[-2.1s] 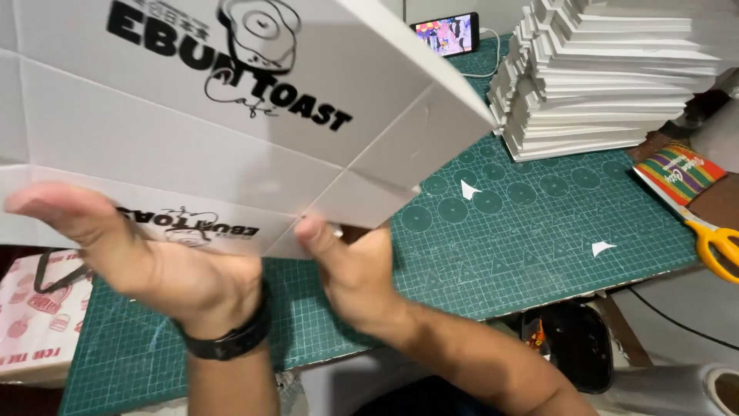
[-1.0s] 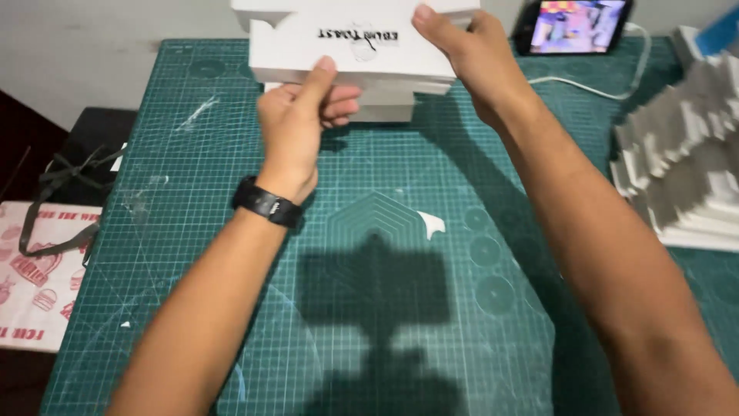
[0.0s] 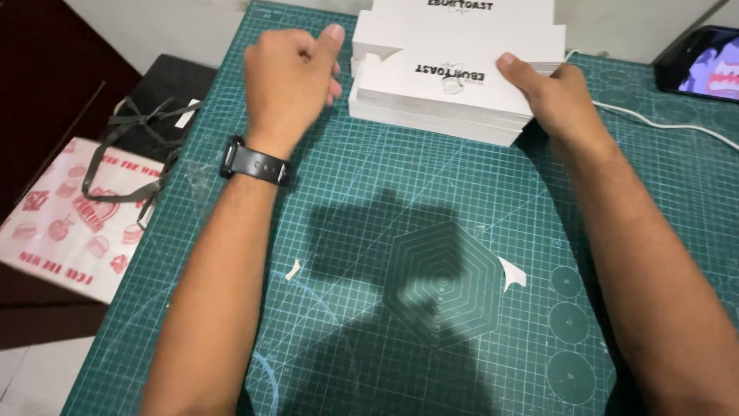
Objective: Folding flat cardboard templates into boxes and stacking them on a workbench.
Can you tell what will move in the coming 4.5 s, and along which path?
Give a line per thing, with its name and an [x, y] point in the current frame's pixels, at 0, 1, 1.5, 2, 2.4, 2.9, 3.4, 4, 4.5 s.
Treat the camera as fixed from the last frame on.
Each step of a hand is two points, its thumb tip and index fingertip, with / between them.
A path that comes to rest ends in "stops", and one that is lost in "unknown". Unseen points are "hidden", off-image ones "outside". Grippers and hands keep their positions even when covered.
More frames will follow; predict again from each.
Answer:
bundle of white Ebun Toast box templates: [457, 49] [455, 47] [455, 48] [451, 49] [448, 51] [453, 53] [443, 44] [444, 38] [448, 38]
left hand: [338, 26]/[335, 82] [369, 103]/[362, 67] [378, 102]/[368, 74] [377, 97]/[399, 60] [372, 99]/[400, 72] [387, 99]/[405, 70] [368, 103]/[353, 55] [365, 103]/[352, 54] [362, 96]/[354, 53]
right hand: [502, 59]/[504, 63] [500, 54]/[497, 60] [499, 56]/[500, 55] [497, 57]/[498, 57] [603, 10]/outside [474, 127]/[500, 85] [476, 124]/[494, 85] [472, 126]/[497, 82] [475, 127]/[508, 76]

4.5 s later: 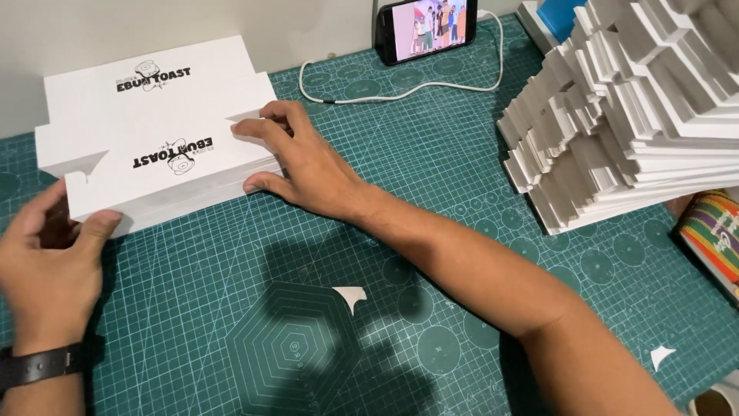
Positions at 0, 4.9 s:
left hand: [113, 212]/[69, 177] [9, 192]/outside

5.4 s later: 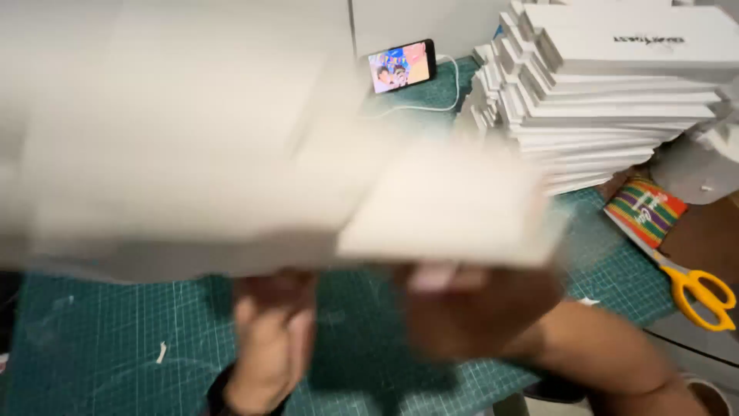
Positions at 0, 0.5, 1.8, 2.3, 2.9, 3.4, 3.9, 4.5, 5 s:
bundle of white Ebun Toast box templates: [266, 162] [197, 380] [291, 362] [292, 364] [269, 397] outside outside outside [342, 403]
left hand: [302, 292]/[276, 231] outside outside/[142, 392] outside/[160, 408] outside/[107, 415] outside [309, 391]/outside outside outside
right hand: [419, 292]/[426, 277] [365, 378]/[367, 316] [374, 355]/[401, 283] [385, 350]/[406, 280] [372, 353]/[366, 301] outside unknown

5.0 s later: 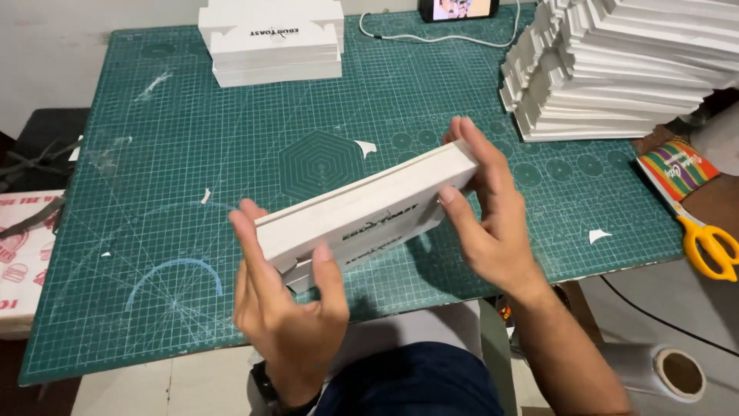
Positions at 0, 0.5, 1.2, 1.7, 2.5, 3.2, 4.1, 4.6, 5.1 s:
bundle of white Ebun Toast box templates: [369, 220] [372, 221] [375, 271] [342, 385] [371, 411] outside outside outside outside
left hand: [315, 244]/[234, 217] [310, 236]/[257, 202] [247, 244]/[260, 278] [263, 362]/[267, 384] [305, 365]/[330, 349] outside/[285, 353] [305, 381]/[289, 414] [303, 388]/[302, 388] unknown
right hand: [447, 190]/[469, 126] [445, 192]/[459, 141] [454, 253]/[458, 212] [438, 405]/[417, 378] outside/[372, 403] [362, 400]/[371, 383] [369, 415]/[356, 399] [376, 405]/[369, 382] [373, 407]/[365, 374]

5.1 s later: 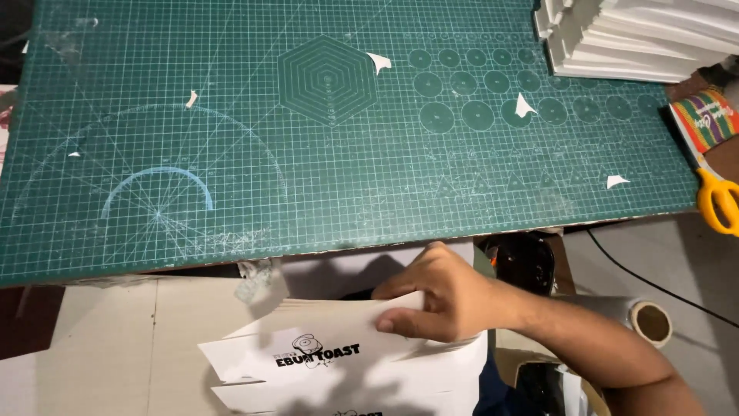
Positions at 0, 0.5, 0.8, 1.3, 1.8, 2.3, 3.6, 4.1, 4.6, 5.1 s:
bundle of white Ebun Toast box templates: [341, 370] [389, 381] [378, 374] [375, 361] [375, 363] [384, 369] [366, 410] [387, 390] [401, 389] [409, 385]
right hand: [379, 329]/[370, 299] [359, 331]/[357, 322] [348, 335]/[351, 316] [411, 350]/[394, 319] [402, 349]/[376, 313] [427, 358]/[381, 320] [413, 401]/[358, 354] [428, 363]/[404, 339] [431, 377]/[425, 329] [433, 345]/[424, 332]

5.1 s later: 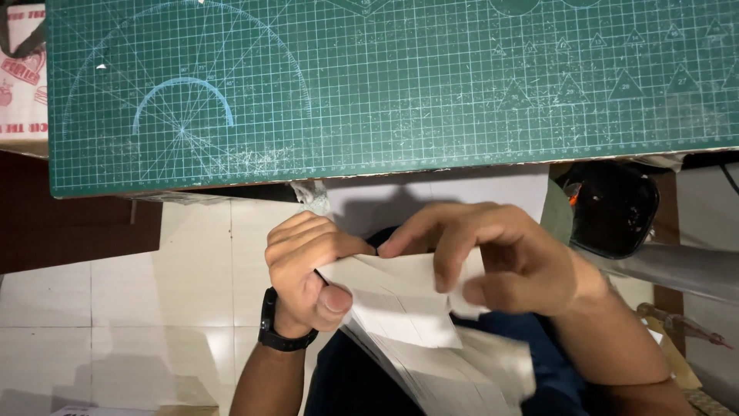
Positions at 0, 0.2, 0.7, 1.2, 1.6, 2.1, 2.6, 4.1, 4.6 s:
left hand: [337, 301]/[365, 260] [340, 302]/[375, 248] [333, 302]/[373, 248] [335, 302]/[375, 247] [337, 305]/[375, 244] [329, 303]/[373, 241] [334, 306]/[371, 242] [336, 308]/[375, 242] [343, 308]/[381, 236]
right hand: [462, 295]/[451, 281] [472, 356]/[465, 283] [461, 337]/[465, 281] [456, 295]/[451, 270] [457, 336]/[457, 270] [449, 288]/[443, 246] [449, 330]/[452, 272] [451, 317]/[444, 270] [449, 327]/[444, 264]

